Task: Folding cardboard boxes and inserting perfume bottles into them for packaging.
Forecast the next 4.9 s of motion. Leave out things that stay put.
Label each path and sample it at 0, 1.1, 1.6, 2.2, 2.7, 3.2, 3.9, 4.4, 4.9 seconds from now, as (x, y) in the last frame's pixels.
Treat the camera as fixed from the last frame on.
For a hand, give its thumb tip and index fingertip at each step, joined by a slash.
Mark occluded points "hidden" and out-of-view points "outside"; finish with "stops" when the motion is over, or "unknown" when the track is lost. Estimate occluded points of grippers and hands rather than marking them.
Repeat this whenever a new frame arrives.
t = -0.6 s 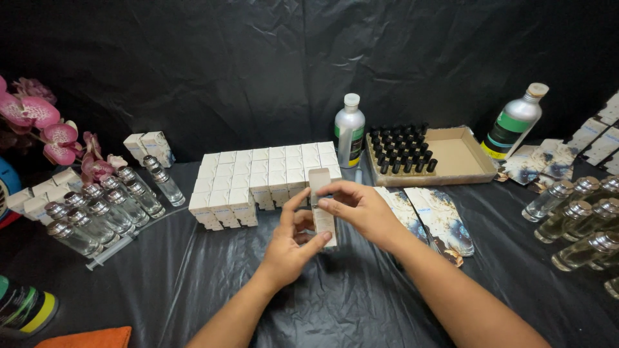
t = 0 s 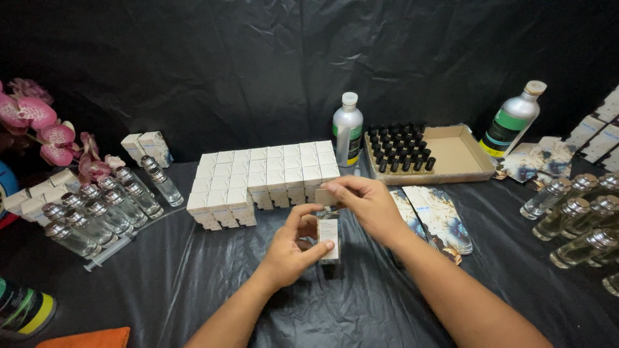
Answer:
small printed white perfume box: (328, 235) (328, 235) (324, 234) (325, 234) (326, 234) (329, 237) (323, 233) (318, 223) (318, 225)
left hand: (330, 244)/(322, 210) (329, 244)/(324, 213) (326, 243)/(322, 209) (328, 243)/(323, 210) (328, 244)/(324, 209) (331, 246)/(327, 212) (328, 244)/(321, 207) (326, 244)/(326, 202) (323, 243)/(310, 199)
right hand: (331, 186)/(321, 187) (328, 194)/(322, 187) (331, 195)/(319, 181) (327, 195)/(325, 184) (331, 192)/(325, 182) (325, 195)/(324, 183) (330, 193)/(325, 173) (312, 226)/(312, 180) (323, 207)/(319, 180)

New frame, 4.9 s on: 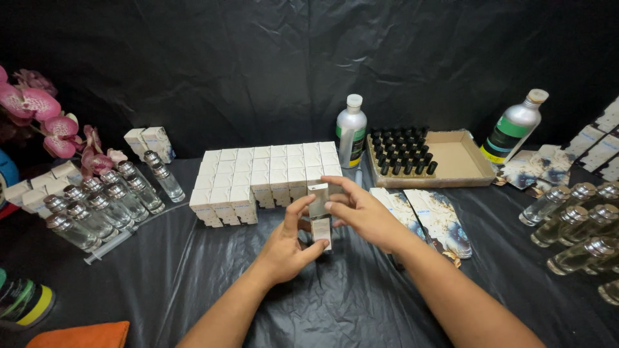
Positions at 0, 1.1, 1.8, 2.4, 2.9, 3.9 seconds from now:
right hand: (326, 206)/(322, 179) (436, 129)/(427, 117) (443, 117)/(438, 108) (326, 185)/(324, 170) (311, 205)/(308, 180) (320, 194)/(313, 189)

